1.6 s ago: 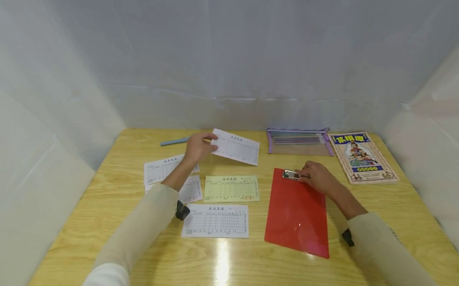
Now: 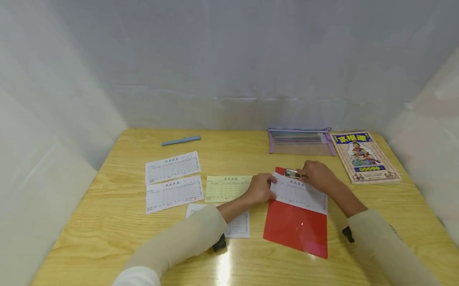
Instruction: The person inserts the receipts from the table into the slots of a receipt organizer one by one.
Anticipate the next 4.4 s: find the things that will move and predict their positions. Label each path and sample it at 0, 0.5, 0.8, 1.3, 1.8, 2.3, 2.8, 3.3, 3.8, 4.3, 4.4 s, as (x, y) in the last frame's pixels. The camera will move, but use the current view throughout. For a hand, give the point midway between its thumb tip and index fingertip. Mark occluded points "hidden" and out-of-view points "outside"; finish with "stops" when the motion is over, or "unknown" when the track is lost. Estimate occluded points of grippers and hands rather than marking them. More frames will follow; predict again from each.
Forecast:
left hand: (268, 188) (268, 186) (269, 186) (269, 185) (270, 182) (271, 182) (262, 179) (227, 177) (214, 183) stops

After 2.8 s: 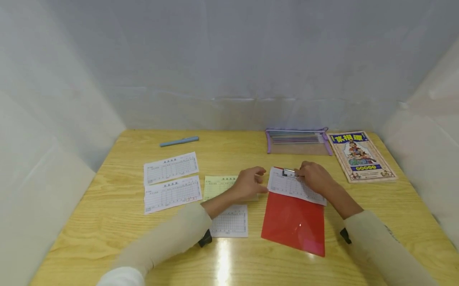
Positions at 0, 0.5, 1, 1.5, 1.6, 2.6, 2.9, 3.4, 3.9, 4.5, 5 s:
yellow paper receipt: (224, 185) (224, 185) (224, 185) (233, 189) (233, 189) (231, 165) (240, 160) (269, 178) (285, 189) (297, 194) (297, 194)
left hand: (259, 179) (225, 177) (212, 183) (213, 188) (212, 187) (210, 163) (217, 158) (246, 172) (257, 182) (269, 186) (270, 187)

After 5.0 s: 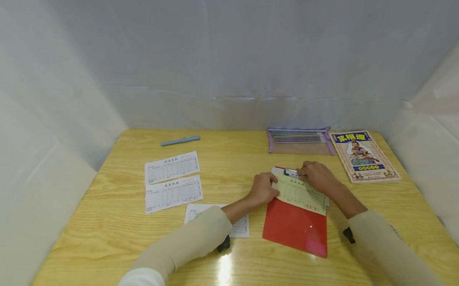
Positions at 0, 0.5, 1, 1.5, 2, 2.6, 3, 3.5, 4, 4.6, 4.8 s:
white paper receipt: (172, 168) (172, 168) (172, 168) (172, 168) (172, 168) (172, 168) (173, 167) (172, 166) (181, 158) (232, 158) (254, 173)
left hand: (271, 187) (272, 190) (274, 188) (275, 188) (251, 175) (176, 162) (157, 168) (155, 170) (161, 157) (211, 154) (232, 165)

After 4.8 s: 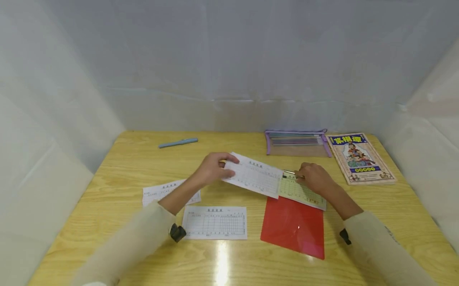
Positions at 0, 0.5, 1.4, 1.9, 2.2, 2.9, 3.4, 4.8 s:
white paper receipt: (252, 176) (279, 196) (297, 196) (298, 196) (298, 195) (299, 194) (299, 192) (297, 190)
left hand: (231, 168) (253, 184) (268, 192) (269, 192) (269, 192) (270, 190) (270, 189) (187, 178)

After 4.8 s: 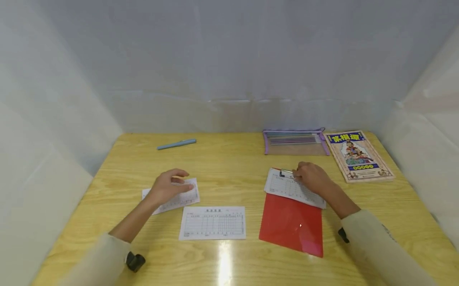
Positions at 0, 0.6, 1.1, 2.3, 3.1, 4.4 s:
white receipt with red writing: (174, 198) (171, 196) (172, 195) (237, 170) (289, 196) (297, 189)
left hand: (186, 179) (153, 197) (151, 196) (214, 164) (262, 188) (269, 188)

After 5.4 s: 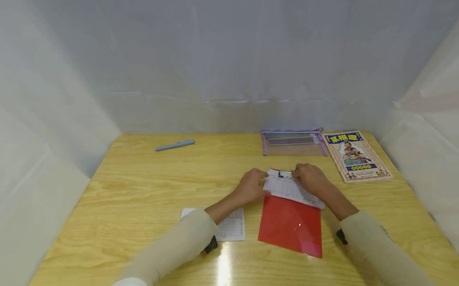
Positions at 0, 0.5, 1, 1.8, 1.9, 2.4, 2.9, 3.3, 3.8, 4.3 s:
white paper receipt: (227, 226) (227, 226) (227, 226) (206, 218) (206, 218) (212, 206) (220, 184) (248, 178) (274, 196) (291, 196)
left hand: (261, 183) (219, 192) (193, 209) (188, 209) (187, 210) (191, 200) (203, 182) (225, 176) (249, 187) (264, 189)

